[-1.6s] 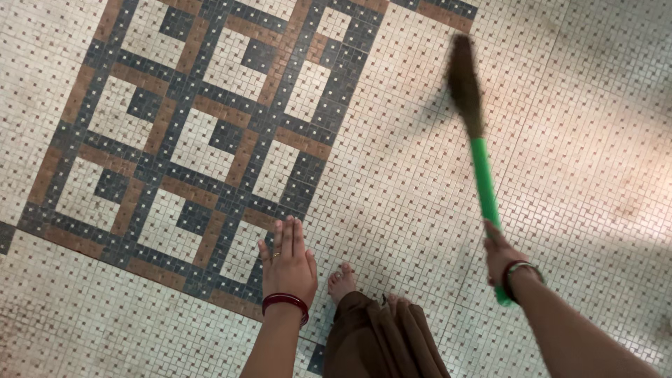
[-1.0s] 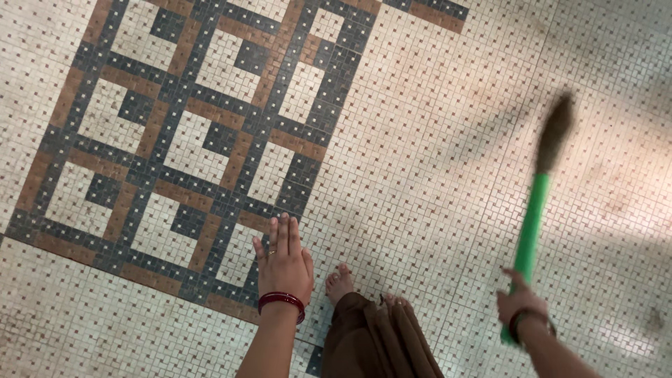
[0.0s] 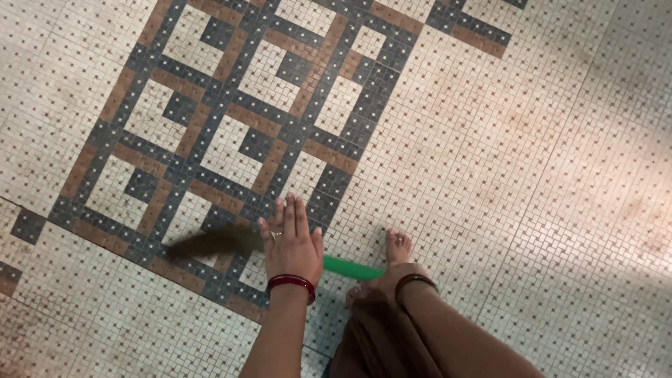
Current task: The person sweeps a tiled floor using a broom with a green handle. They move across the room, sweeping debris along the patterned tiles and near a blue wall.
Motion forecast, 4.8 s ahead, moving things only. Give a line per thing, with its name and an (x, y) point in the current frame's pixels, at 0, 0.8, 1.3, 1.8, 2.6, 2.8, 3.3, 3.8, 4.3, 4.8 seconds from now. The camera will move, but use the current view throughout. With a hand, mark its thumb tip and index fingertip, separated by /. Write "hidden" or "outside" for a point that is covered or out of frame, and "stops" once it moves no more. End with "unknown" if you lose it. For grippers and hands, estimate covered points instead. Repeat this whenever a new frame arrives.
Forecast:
grass broom with green handle: (289, 254) (508, 162) (589, 204) (339, 219) (313, 153) (380, 130) (560, 154) (531, 120) (299, 206) (268, 206)
left hand: (317, 230)/(297, 198) (343, 196)/(322, 164) (355, 198)/(334, 168) (353, 193)/(333, 164) (339, 194)/(314, 169) (338, 192)/(315, 169) (369, 171)/(349, 143) (372, 159)/(351, 133) (342, 161)/(318, 136) (314, 154)/(291, 127)
right hand: (369, 292)/(372, 242) (517, 262)/(513, 235) (524, 250)/(524, 236) (468, 286)/(429, 280) (384, 231)/(359, 213) (430, 223)/(417, 198) (532, 244)/(541, 222) (507, 226)/(511, 202) (432, 241)/(393, 241) (356, 220)/(344, 222)

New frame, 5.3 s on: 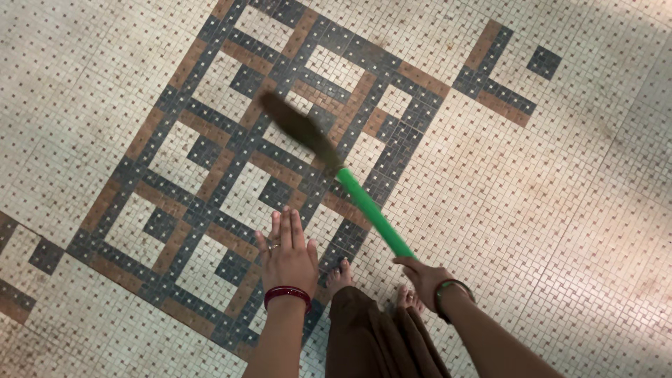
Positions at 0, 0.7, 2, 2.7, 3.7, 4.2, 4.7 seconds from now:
grass broom with green handle: (354, 188) (536, 218) (268, 306) (322, 139) (536, 176) (340, 184) hidden
left hand: (313, 242)/(293, 211) (314, 228)/(299, 197) (264, 218)/(249, 190) (273, 192)/(257, 166) (314, 176)/(300, 148) (342, 168)/(327, 141) (344, 167)/(332, 138)
right hand: (404, 270)/(395, 266) (517, 282)/(517, 273) (333, 301)/(314, 287) (368, 214)/(361, 191) (493, 273)/(499, 251) (458, 277)/(415, 260) unknown

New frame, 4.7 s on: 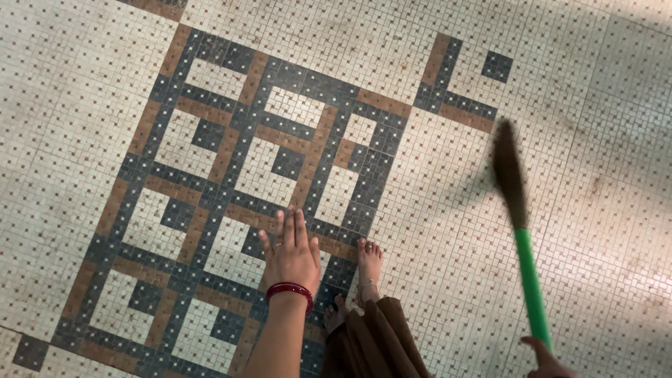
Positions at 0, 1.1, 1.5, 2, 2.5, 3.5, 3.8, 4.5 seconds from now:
grass broom with green handle: hidden (300, 369) (227, 297) (346, 161) (487, 156) (220, 289) (208, 310) (310, 130)
left hand: (314, 239)/(297, 209) (289, 252)/(269, 226) (265, 257)/(245, 234) (272, 242)/(253, 219) (284, 223)/(265, 201) (244, 197)/(221, 175) (218, 196)/(198, 176) (172, 185)/(155, 166)

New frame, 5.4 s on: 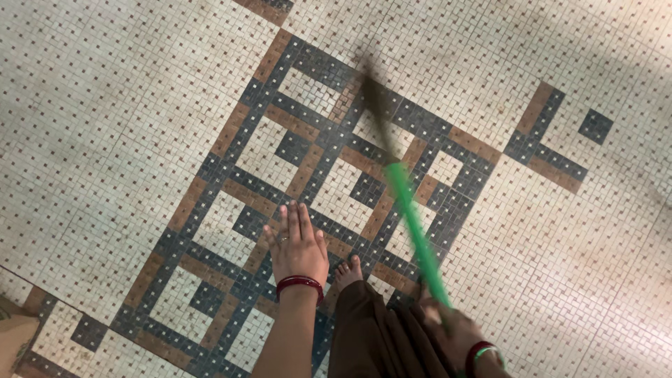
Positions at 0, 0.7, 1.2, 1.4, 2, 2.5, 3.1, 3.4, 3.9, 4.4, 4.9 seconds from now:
grass broom with green handle: (404, 197) (359, 274) (494, 258) (567, 250) (378, 210) (267, 292) (407, 174) (522, 204) (489, 166) (250, 266) (298, 135)
left hand: (318, 232)/(302, 204) (322, 237)/(308, 207) (333, 225)/(321, 195) (341, 226)/(331, 195) (324, 226)/(313, 197) (297, 225)/(285, 197) (299, 207)/(288, 180) (299, 205)/(288, 178) (310, 193)/(298, 166) (295, 191)/(278, 166) (292, 179)/(275, 156)
right hand: (427, 319)/(423, 299) (478, 335)/(448, 328) unknown

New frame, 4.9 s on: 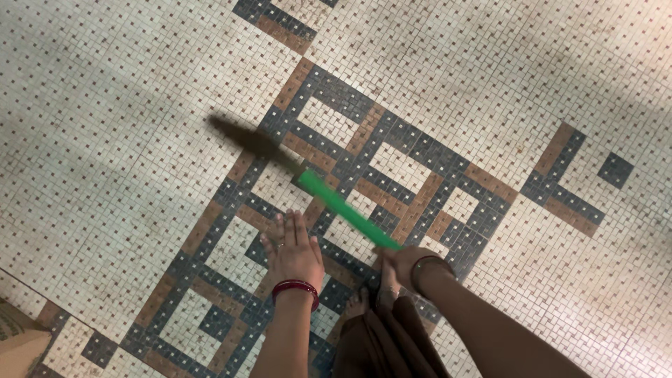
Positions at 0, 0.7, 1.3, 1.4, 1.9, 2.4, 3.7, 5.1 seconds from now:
grass broom with green handle: (320, 190) (598, 267) (469, 145) (404, 155) (344, 277) (313, 159) (517, 125) (539, 159)
left hand: (313, 238)/(296, 212) (346, 222)/(330, 196) (375, 199)/(359, 171) (370, 199)/(354, 171) (357, 184)/(338, 156) (346, 149)/(325, 117) (351, 141)/(332, 112) (327, 119)/(311, 93)
right hand: (396, 273)/(376, 256) (551, 320)/(566, 298) (497, 275)/(485, 249) (485, 267)/(461, 249) (402, 283)/(410, 266) (398, 232)/(374, 218) (474, 222)/(483, 218) (512, 220)/(512, 213)

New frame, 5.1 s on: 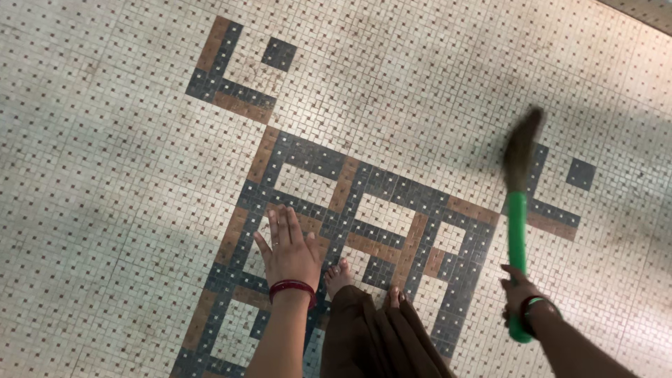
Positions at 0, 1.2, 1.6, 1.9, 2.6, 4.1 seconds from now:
grass broom with green handle: (517, 215) (269, 272) (338, 142) (474, 141) (500, 152) (580, 184)
left hand: (310, 234)/(288, 209) (304, 203)/(281, 178) (310, 199)/(289, 175) (323, 191)/(302, 165) (337, 183)/(318, 157) (356, 137)/(337, 111)
right hand: (505, 282)/(502, 270) (353, 258)/(360, 242) (422, 226)/(390, 205) (474, 235)/(471, 209) (470, 253)/(471, 234) (534, 235)/(539, 223)

